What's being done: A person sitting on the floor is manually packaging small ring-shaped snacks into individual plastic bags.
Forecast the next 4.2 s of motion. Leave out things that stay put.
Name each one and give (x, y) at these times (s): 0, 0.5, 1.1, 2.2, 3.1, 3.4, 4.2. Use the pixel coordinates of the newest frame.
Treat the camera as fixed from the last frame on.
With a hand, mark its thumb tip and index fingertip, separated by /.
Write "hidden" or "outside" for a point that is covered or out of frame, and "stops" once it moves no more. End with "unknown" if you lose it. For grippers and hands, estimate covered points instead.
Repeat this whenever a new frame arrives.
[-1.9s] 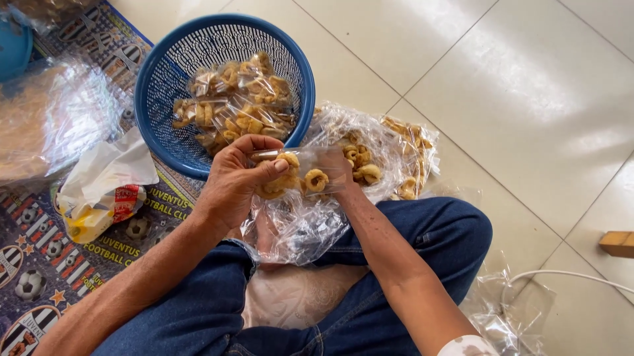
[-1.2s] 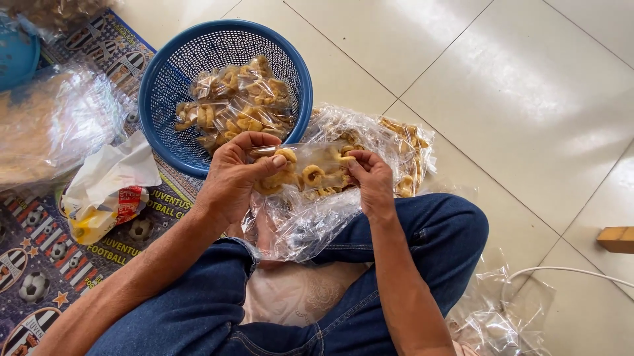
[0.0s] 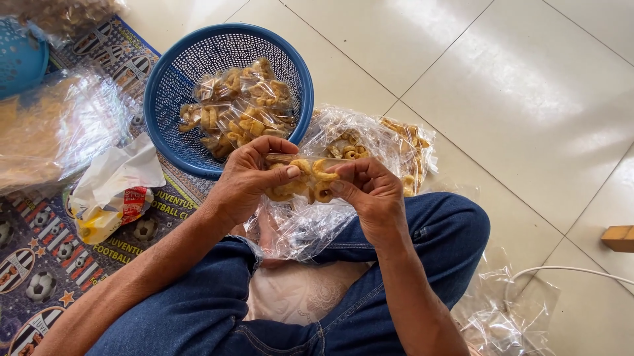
small clear bag filled with ring snacks: (305, 178) (305, 172) (303, 193) (301, 187) (211, 138) (217, 145) (222, 151)
left hand: (301, 174)/(295, 150) (301, 167)/(298, 146) (313, 184)/(313, 165) (302, 177)/(303, 171) (227, 136)/(227, 135) (227, 137)/(213, 125) (343, 168)/(354, 142)
right hand: (331, 183)/(340, 172) (325, 191)/(330, 164) (322, 177)/(325, 154) (332, 171)/(331, 164) (369, 163)/(369, 162) (382, 162)/(383, 159) (474, 250)/(475, 245)

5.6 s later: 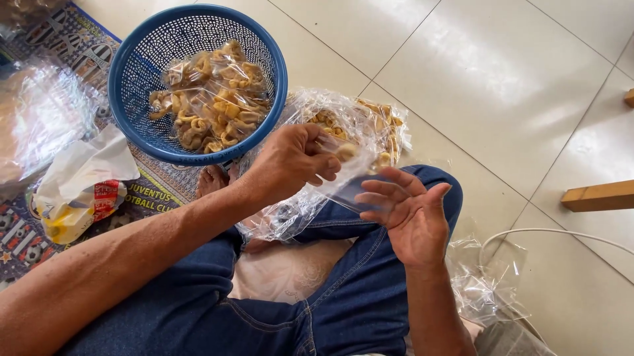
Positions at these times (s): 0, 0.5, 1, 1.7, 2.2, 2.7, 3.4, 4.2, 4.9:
small clear plastic bag: (347, 180) (346, 180) (324, 186) (336, 201) (326, 187) (325, 180) (343, 189) (338, 170) (333, 183)
spare clear plastic bag: (365, 190) (390, 185) (464, 231) (475, 270) hidden hidden hidden hidden hidden
left hand: (336, 161)/(341, 149) (339, 154)/(347, 146) (340, 160)/(334, 135) (347, 174)/(344, 150) (330, 164)/(329, 125) (319, 153)/(330, 131) (331, 149)/(337, 146) (330, 144)/(334, 141) (327, 149)/(325, 156)
right hand: (447, 187)/(385, 168) (432, 184)/(424, 175) (462, 223)/(460, 226) (341, 183)/(349, 169) (339, 172)/(350, 169) (334, 164)/(338, 153) (359, 148)/(359, 152) (353, 148)/(354, 151) (337, 161)/(339, 155)

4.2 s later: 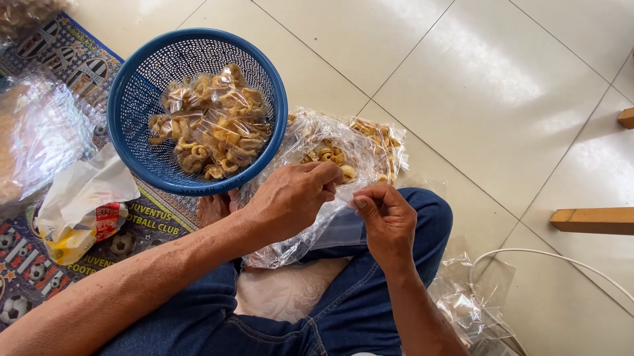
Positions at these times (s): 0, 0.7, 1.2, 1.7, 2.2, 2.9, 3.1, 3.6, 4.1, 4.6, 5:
small clear plastic bag: (339, 216) (334, 229) (316, 221) (301, 204) (300, 202) (300, 203) (300, 205) (299, 206) (303, 204) (310, 208) (307, 219)
round curled ring snack: hidden hidden hidden hidden hidden hidden hidden hidden (338, 160) (326, 186) (334, 213)
left hand: (331, 190)/(335, 189) (328, 194)/(326, 201) (312, 211)/(306, 216) (287, 195)/(288, 199) (285, 188)/(290, 193) (288, 194)/(291, 200) (290, 194)/(291, 200) (289, 194)/(286, 200) (295, 191)/(296, 198) (307, 194)/(304, 200) (310, 204)/(304, 209)
right hand: (354, 196)/(354, 195) (338, 206)/(339, 200) (354, 189)/(356, 179) (337, 175)/(337, 167) (341, 168)/(343, 160) (330, 163)/(331, 160) (333, 165)/(332, 164) (332, 171)/(330, 160) (344, 164)/(345, 147) (335, 190)/(334, 169) (330, 202)/(326, 182)

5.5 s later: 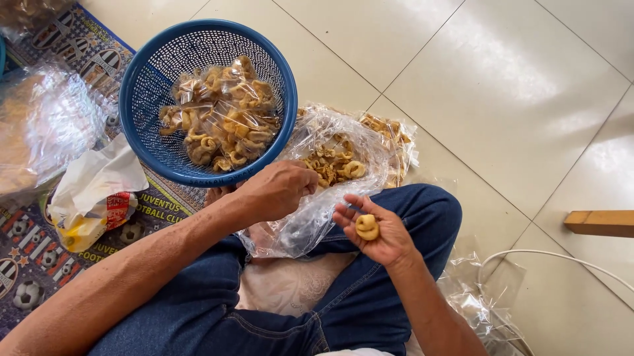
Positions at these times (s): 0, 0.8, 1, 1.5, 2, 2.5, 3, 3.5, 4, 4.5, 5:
small clear plastic bag: (314, 208) (320, 209) (321, 210) (324, 207) (326, 207) (324, 206) (304, 217) (297, 234) (319, 227) (338, 203) (338, 191)
round curled ring snack: (367, 227) (339, 185) (339, 186) (336, 190) (332, 190) (326, 199) (297, 240) (294, 237) (317, 229) (332, 208) (337, 195)
left hand: (309, 190)/(309, 196) (309, 189)/(311, 202) (314, 192)/(315, 202) (319, 188)/(323, 191) (325, 193)/(326, 186) (332, 189)/(335, 178) (330, 167)/(331, 157) (326, 162)/(323, 154) (332, 212)/(335, 183) (330, 205)/(324, 199) (338, 211)/(339, 194)
right hand: (363, 198)/(347, 198) (347, 191)/(348, 167) (341, 191)/(347, 173) (332, 200)/(344, 182) (330, 200)/(337, 181) (329, 204)/(329, 183) (313, 200)/(315, 197) (305, 246)/(283, 233) (325, 237)/(315, 215) (343, 211)/(353, 186) (341, 207)/(352, 193)

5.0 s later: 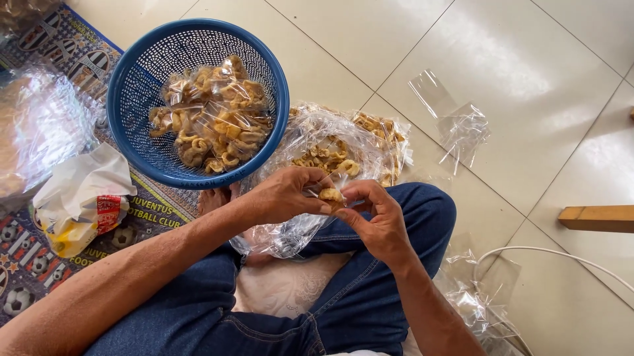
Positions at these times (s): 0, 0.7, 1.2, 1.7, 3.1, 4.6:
small clear plastic bag: (332, 194) (327, 190) (324, 192) (340, 162) (341, 164) (338, 175)
round curled ring snack: (331, 198) (322, 198) (313, 205) (337, 168) (316, 171) (312, 174)
left hand: (333, 214)/(334, 196) (330, 183)/(331, 184) (333, 180)/(333, 177) (333, 175)/(324, 144) (330, 167)/(321, 135) (300, 136)/(305, 144)
right hand: (335, 210)/(346, 195) (327, 208)/(327, 184) (318, 208)/(319, 198) (351, 174)/(354, 171) (345, 181)/(334, 169) (385, 174)/(380, 181)

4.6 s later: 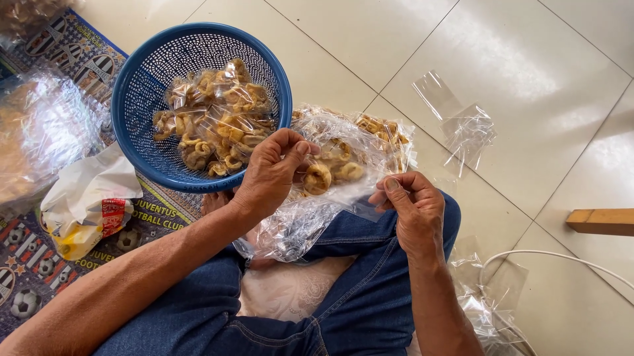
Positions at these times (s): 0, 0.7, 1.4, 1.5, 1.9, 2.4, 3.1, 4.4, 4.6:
small clear plastic bag: (342, 180) (338, 160) (320, 147) (319, 148) (320, 146) (340, 157) (340, 161) (335, 167) (336, 168)
round curled ring snack: (316, 179) (305, 161) (293, 152) (293, 153) (294, 155) (303, 162) (308, 167) (313, 176) (313, 177)
flat golden snack piece: hidden hidden hidden hidden hidden (411, 164) (361, 171) (331, 162) (334, 161)
left hand: (303, 141)/(309, 149) (309, 151)/(296, 125) (298, 138)/(279, 116) (296, 138)/(278, 115) (297, 141)/(279, 118) (305, 153)/(292, 118) (313, 163)/(301, 118) (327, 178)/(321, 132) (328, 179)/(323, 134)
right hand: (389, 179)/(384, 186) (398, 152)/(394, 151) (324, 172)/(323, 176) (325, 171)/(323, 173) (332, 164)/(334, 151) (413, 174)/(424, 164) (371, 183)/(379, 168) (342, 173)/(352, 171) (344, 176)/(357, 176)

